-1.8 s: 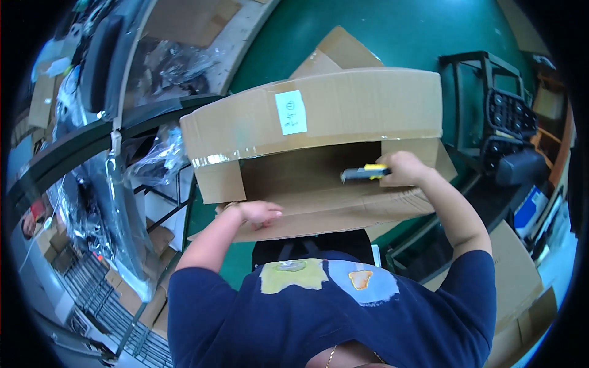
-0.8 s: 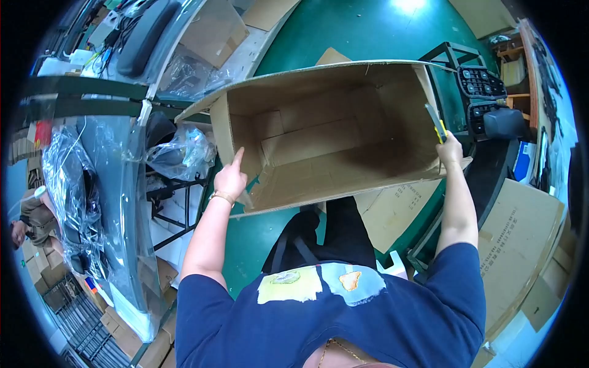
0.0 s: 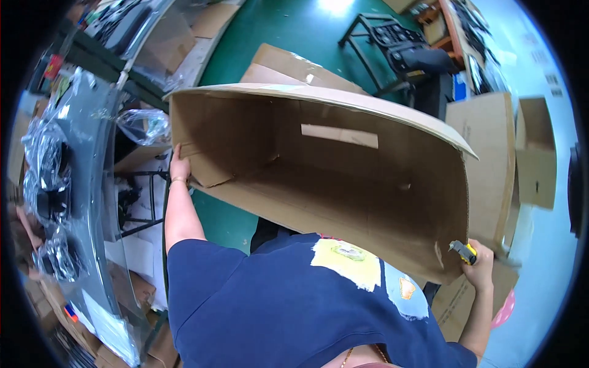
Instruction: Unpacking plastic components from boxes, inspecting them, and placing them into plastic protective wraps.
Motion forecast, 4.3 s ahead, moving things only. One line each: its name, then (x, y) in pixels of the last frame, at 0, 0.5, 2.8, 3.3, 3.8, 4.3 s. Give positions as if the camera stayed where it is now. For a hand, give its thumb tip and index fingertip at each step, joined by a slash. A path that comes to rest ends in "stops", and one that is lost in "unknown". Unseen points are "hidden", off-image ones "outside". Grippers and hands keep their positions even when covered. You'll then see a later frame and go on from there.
empty cardboard box: (327, 170) (357, 171) (395, 103) (295, 89) (316, 70) (308, 89)
yellow utility knife: (466, 251) (486, 244) hidden (359, 108) (422, 1) (392, 40)
left hand: (185, 161)/(178, 144) (293, 201)/(287, 196) (307, 127)/(311, 123) (261, 120)/(260, 116) (278, 92)/(282, 91) (275, 161)/(280, 158)
right hand: (465, 256)/(465, 238) (470, 254)/(478, 247) unknown

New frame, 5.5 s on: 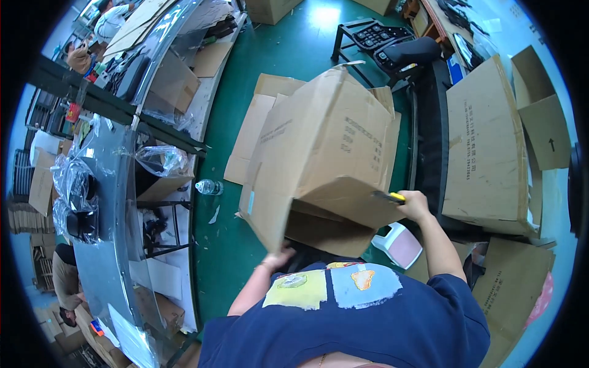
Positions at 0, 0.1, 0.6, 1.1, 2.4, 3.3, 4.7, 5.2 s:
empty cardboard box: (318, 161) (318, 161) (292, 142) stops
yellow utility knife: (392, 197) (412, 201) (392, 271) (386, 263) (390, 279) (416, 236) (336, 201) (218, 248)
left hand: (291, 254)/(291, 248) (308, 262)/(308, 257) (284, 241)/(282, 238) (269, 245)/(269, 240) (270, 215)/(268, 215) (297, 184)/(295, 182) (240, 301)/(242, 298) (253, 311)/(253, 311)
right hand: (398, 205)/(398, 199) (417, 210)/(414, 203) (387, 276)/(389, 276) (379, 266)/(383, 266) (382, 286)/(385, 286) (408, 245)/(408, 243) (335, 210)/(342, 210) (219, 253)/(225, 251)

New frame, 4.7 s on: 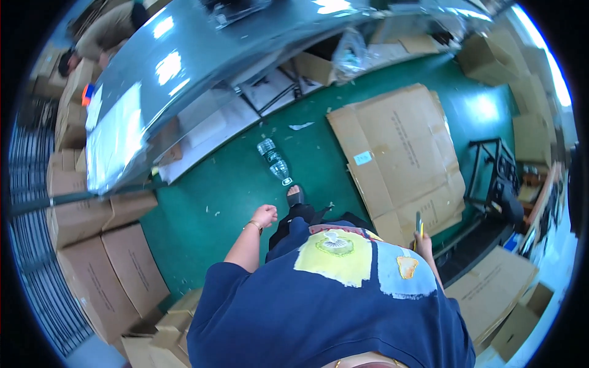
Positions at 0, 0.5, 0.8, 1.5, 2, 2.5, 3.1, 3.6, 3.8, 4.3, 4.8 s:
yellow utility knife: (420, 227) (331, 161) (331, 177) (327, 180) (322, 170) (321, 189) (312, 225) (267, 229) (239, 230) (173, 225) (120, 230)
clear plastic water bottle: (274, 161) (274, 161) (274, 161) (256, 180) (308, 243) (342, 286) (348, 285) hidden hidden hidden hidden
left hand: (275, 210)/(276, 209) (256, 223)/(254, 223) (277, 197)/(266, 198) (271, 193)/(273, 194) (319, 246)/(324, 251) (351, 290)/(357, 292) (354, 289)/(358, 295) (310, 307)/(311, 304) (273, 311)/(275, 309) (228, 297)/(230, 294) (160, 303)/(164, 302)
right hand: (414, 232)/(415, 236) (331, 166)/(333, 170) (329, 185)/(334, 185) (326, 189)/(330, 185) (326, 177)/(328, 175) (327, 194)/(329, 189) (318, 229)/(317, 222) (272, 235)/(274, 229) (242, 236)/(247, 229) (176, 230)/(178, 225) (124, 237)/(124, 234)

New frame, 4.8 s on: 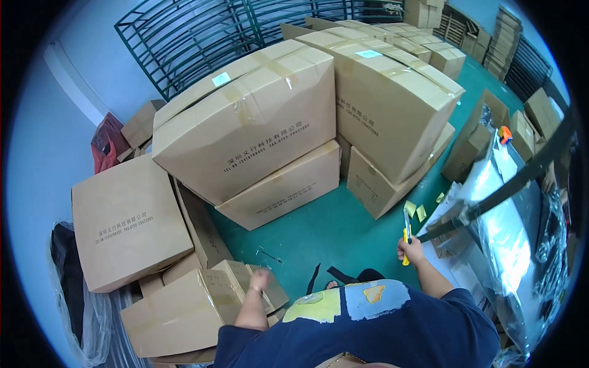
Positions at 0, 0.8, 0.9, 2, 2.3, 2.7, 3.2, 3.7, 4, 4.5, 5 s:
yellow utility knife: (407, 236) (332, 65) (331, 66) (392, 184) (396, 183) (396, 205) (394, 242) (429, 304) (451, 327) (450, 348) (462, 332)
taped cardboard box with black parts: (247, 120) (247, 121) (245, 123) (269, 172) (261, 182) (259, 202) (272, 213) (335, 257) (391, 288) (404, 294) (406, 301)
light blue paper label: (221, 80) (215, 79) (213, 80) (227, 133) (230, 147) (239, 174) (254, 198) (328, 245) (410, 278) (432, 286) (430, 286)
left hand: (267, 272)/(269, 276) (148, 161)/(145, 178) (147, 162)/(145, 179) (134, 183)/(129, 193) (135, 187)/(131, 201) (136, 203)/(134, 216) (139, 205)/(136, 209) (205, 214)/(199, 214) (308, 246)/(300, 243) (368, 301)/(363, 280) (365, 316)/(362, 299)
right hand: (400, 245)/(401, 242) (324, 61)/(329, 65) (324, 62)/(329, 67) (379, 181)/(383, 186) (383, 178)/(388, 178) (385, 201)/(388, 202) (388, 235)/(387, 237) (424, 298)/(422, 299) (447, 324)/(448, 325) (449, 343)/(448, 343) (462, 329)/(458, 334)

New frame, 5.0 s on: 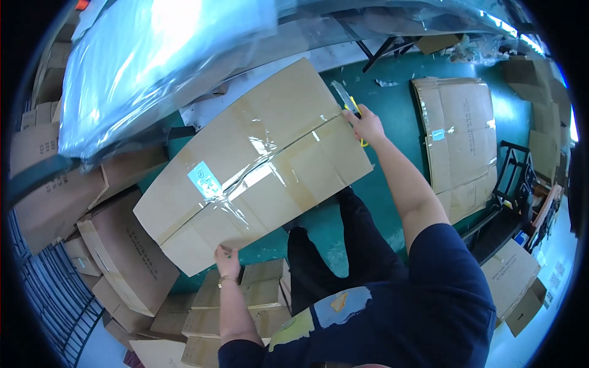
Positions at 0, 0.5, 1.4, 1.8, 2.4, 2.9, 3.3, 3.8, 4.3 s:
yellow utility knife: (352, 110) (350, 118) (380, 123) (401, 144) (148, 231) (119, 201) (160, 215) (165, 229) (170, 231)
taped cardboard box with black parts: (258, 167) (252, 174) (252, 174) (242, 176) (222, 195) (211, 195) (211, 196) (205, 212) (201, 218)
left hand: (235, 252)/(216, 246) (287, 243)/(280, 237) (281, 254)/(279, 250) (193, 253)/(188, 253) (180, 246)/(178, 247) (174, 240)/(178, 239) (166, 233)/(171, 228) (171, 241)/(172, 237) (173, 237)/(170, 231)
right hand: (344, 113)/(354, 116) (349, 124)/(353, 118) (378, 130)/(384, 130) (392, 155)/(394, 149) (147, 230)/(150, 230) (122, 203)/(121, 200) (161, 219)/(158, 210) (167, 233)/(166, 224) (171, 234)/(171, 225)

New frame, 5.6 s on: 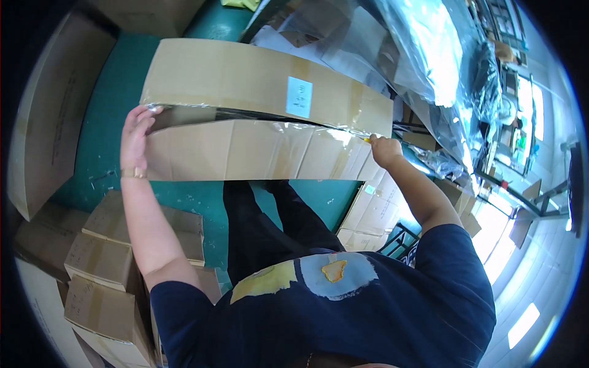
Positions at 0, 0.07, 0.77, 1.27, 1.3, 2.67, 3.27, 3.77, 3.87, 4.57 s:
yellow utility knife: (368, 139) (376, 142) (404, 154) (369, 149) (369, 146) (335, 100) (363, 121) (265, 111) (284, 137) (381, 213)
taped cardboard box with black parts: (267, 115) (267, 116) (275, 124) (275, 124) (275, 124) (275, 124) (292, 119) (306, 121) (291, 117) (299, 113)
light blue paper label: (298, 97) (298, 97) (298, 97) (298, 97) (298, 97) (293, 99) (266, 72) (284, 83) (260, 92) hidden
left hand: (151, 120)/(151, 103) (150, 119)/(149, 106) (142, 154)/(139, 168) (210, 141)/(203, 138) (220, 124)/(212, 120) (284, 102)/(274, 101) (242, 70)/(244, 70) (240, 76)/(245, 77) (206, 81)/(214, 96) (111, 298)/(114, 301)
right hand: (377, 146)/(376, 142) (383, 149)/(383, 144) (406, 159)/(405, 158) (374, 154)/(375, 147) (372, 153)/(373, 146) (339, 110)/(338, 104) (356, 124)/(349, 122) (271, 125)/(268, 122) (288, 144)/(285, 140) (383, 205)/(376, 210)

